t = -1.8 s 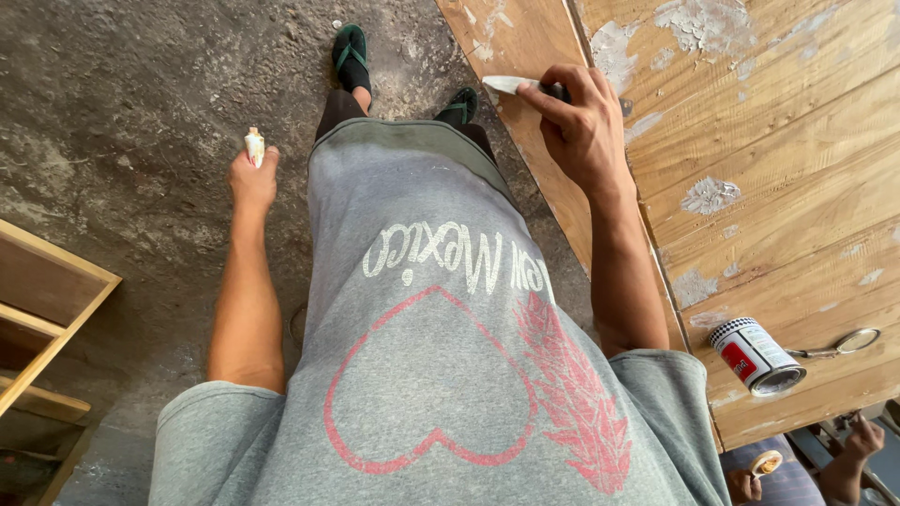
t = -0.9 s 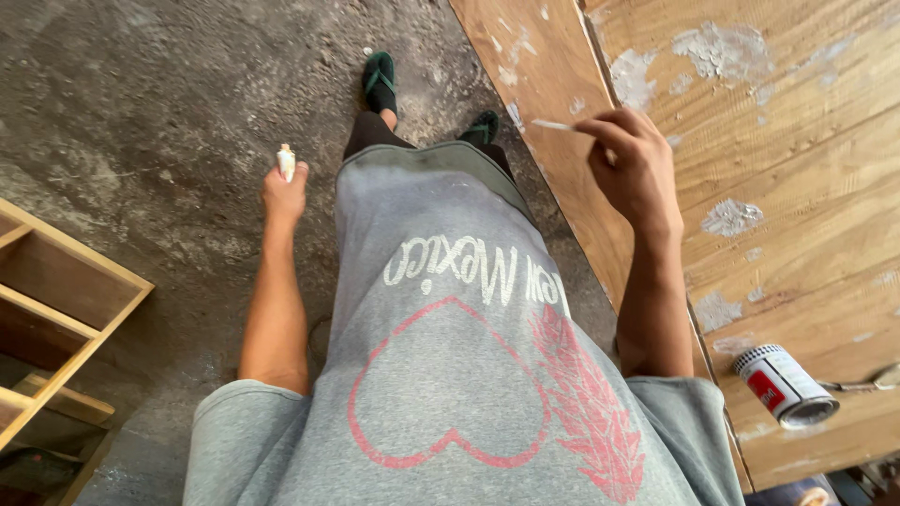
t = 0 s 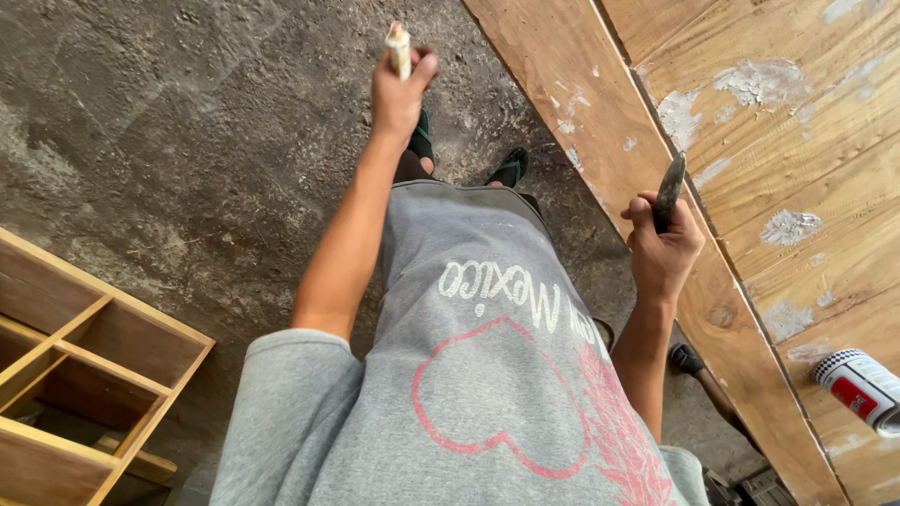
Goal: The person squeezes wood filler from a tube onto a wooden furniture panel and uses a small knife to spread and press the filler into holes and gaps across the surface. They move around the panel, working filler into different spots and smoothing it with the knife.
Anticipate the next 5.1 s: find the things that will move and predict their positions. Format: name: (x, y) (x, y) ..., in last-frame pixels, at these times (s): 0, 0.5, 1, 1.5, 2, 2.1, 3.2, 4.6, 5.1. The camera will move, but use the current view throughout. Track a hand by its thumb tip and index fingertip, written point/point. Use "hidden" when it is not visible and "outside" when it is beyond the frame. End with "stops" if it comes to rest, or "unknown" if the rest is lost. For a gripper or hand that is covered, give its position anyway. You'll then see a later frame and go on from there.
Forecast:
small white filler tube: (399, 51) (419, 27) (417, 20) (417, 10) (397, 2) (403, 5) outside hidden hidden
small dark-handled knife: (669, 191) (641, 208) (609, 205) (628, 208) (729, 293) (754, 279) (739, 228) (337, 61) outside
left hand: (433, 57)/(420, 64) (458, 24)/(448, 27) (455, 16)/(441, 26) (462, 20)/(445, 17) (438, 3)/outside (442, 3)/outside outside outside unknown
right hand: (640, 200)/(642, 198) (610, 213)/(613, 213) (582, 213)/(585, 212) (609, 225)/(623, 212) (712, 309)/(736, 300) (739, 297)/(764, 288) (717, 246)/(730, 240) (320, 66)/(337, 73) outside

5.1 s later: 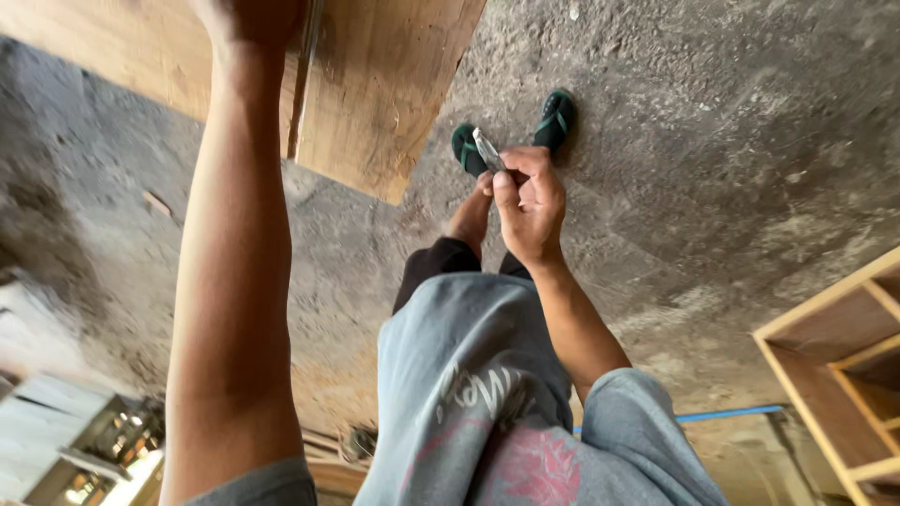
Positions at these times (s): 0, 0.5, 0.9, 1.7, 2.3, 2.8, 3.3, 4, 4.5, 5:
small dark-handled knife: (491, 155) (457, 83) (439, 80) (456, 83) (496, 93) (497, 92) (510, 96) (498, 96) (507, 87) (496, 91)
right hand: (501, 173)/(506, 157) (459, 116)/(465, 99) (434, 109)/(440, 89) (456, 111)/(468, 93) (490, 114)/(504, 96) (489, 114)/(505, 97) (503, 110)/(518, 100) (495, 111)/(507, 99) stops

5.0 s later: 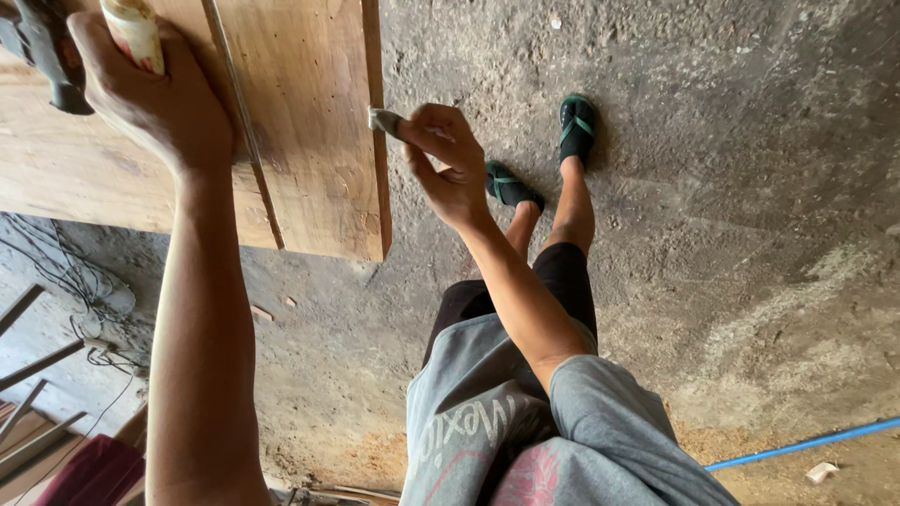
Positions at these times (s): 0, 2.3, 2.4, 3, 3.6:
small white filler tube: (134, 32) hidden hidden (149, 80) (148, 80)
small dark-handled knife: (391, 124) (377, 146) (376, 149) (386, 147) (381, 127)
left hand: (148, 26)/(137, 40) (144, 63)/(159, 102) (142, 61)/(161, 99) (145, 36)/(146, 100) (136, 46)/(154, 97)
right hand: (407, 140)/(400, 121) (397, 172)/(382, 151) (389, 179)/(381, 155) (395, 169)/(382, 151) (392, 151)/(378, 132)

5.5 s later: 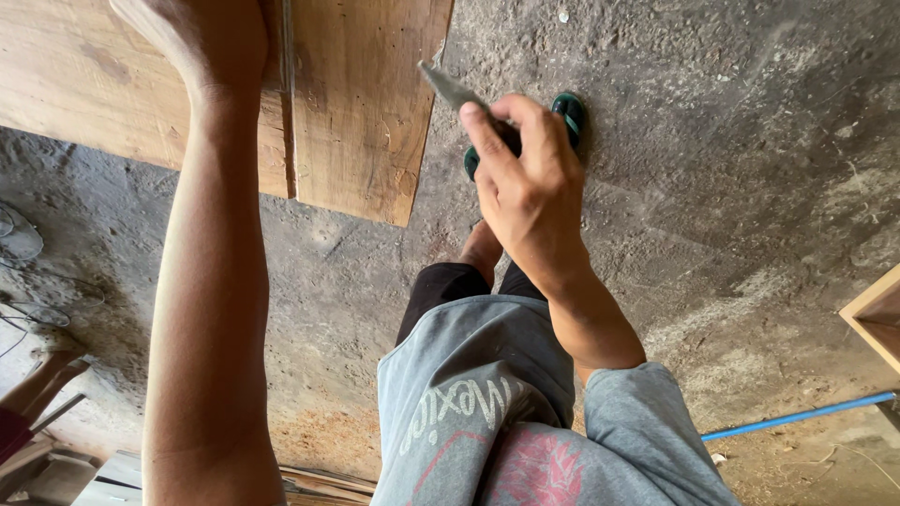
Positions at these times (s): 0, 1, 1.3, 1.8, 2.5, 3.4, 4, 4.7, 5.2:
small dark-handled knife: (464, 101) (639, 224) (732, 205) outside hidden hidden hidden hidden hidden
right hand: (488, 152)/(466, 107) (642, 222)/(645, 192) (745, 202)/(756, 161) outside unknown

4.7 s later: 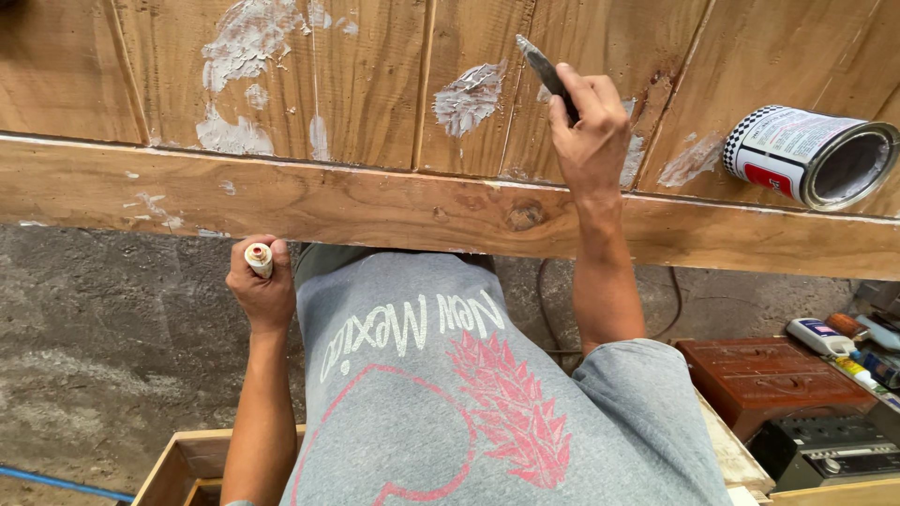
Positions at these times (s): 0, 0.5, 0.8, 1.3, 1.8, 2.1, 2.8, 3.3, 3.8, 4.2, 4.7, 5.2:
small white filler tube: (259, 259) (267, 255) (262, 258) (268, 255) (234, 288) (226, 309) (226, 305) (223, 303) (242, 247) (283, 223) (317, 237) (415, 266)
small dark-handled knife: (547, 74) (549, 53) (555, 72) (490, 116) (516, 82) (492, 99) (527, 111) (495, 112) (410, 166) (551, 269) (652, 255) (672, 251)
left hand: (282, 239)/(270, 241) (287, 236)/(278, 237) (283, 240)/(272, 240) (288, 236)/(278, 238) (252, 267)/(248, 273) (241, 298)/(236, 309) (242, 302)/(238, 299) (240, 304)/(234, 301) (262, 245)/(262, 242) (308, 226)/(290, 231) (346, 236)/(329, 243) (438, 262)/(422, 271)
right hand: (553, 98)/(563, 65) (555, 78)/(566, 47) (557, 97)/(564, 68) (520, 129)/(511, 105) (527, 101)/(515, 81) (520, 109)/(507, 90) (546, 130)/(532, 111) (543, 131)/(525, 107) (440, 188)/(434, 173) (546, 290)/(557, 275) (643, 279)/(656, 267) (658, 274)/(670, 257)

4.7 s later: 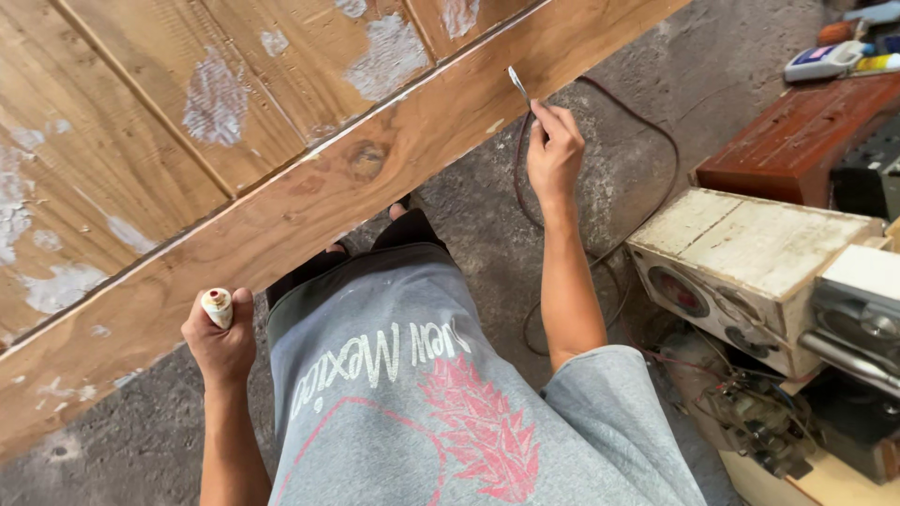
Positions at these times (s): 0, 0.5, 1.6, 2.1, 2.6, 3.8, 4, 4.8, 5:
small white filler tube: (218, 306) (319, 267) (366, 244) (358, 231) (346, 266) (160, 429) (126, 462) outside outside
small dark-handled knife: (525, 94) (538, 76) (536, 69) outside outside (156, 108) (175, 120) outside outside
open white and red tin can: outside outside outside outside outside (130, 120) (140, 136) stops
left hand: (244, 288)/(237, 305) (339, 249)/(332, 267) (385, 228)/(377, 242) (377, 219)/(368, 229) (361, 248)/(357, 257) (166, 406)/(176, 412) (132, 434)/(143, 436) outside outside
right hand: (538, 121)/(537, 101) (547, 106)/(541, 82) (563, 92)/(549, 71) outside outside (148, 184)/(145, 21) (185, 202)/(190, 47) outside outside

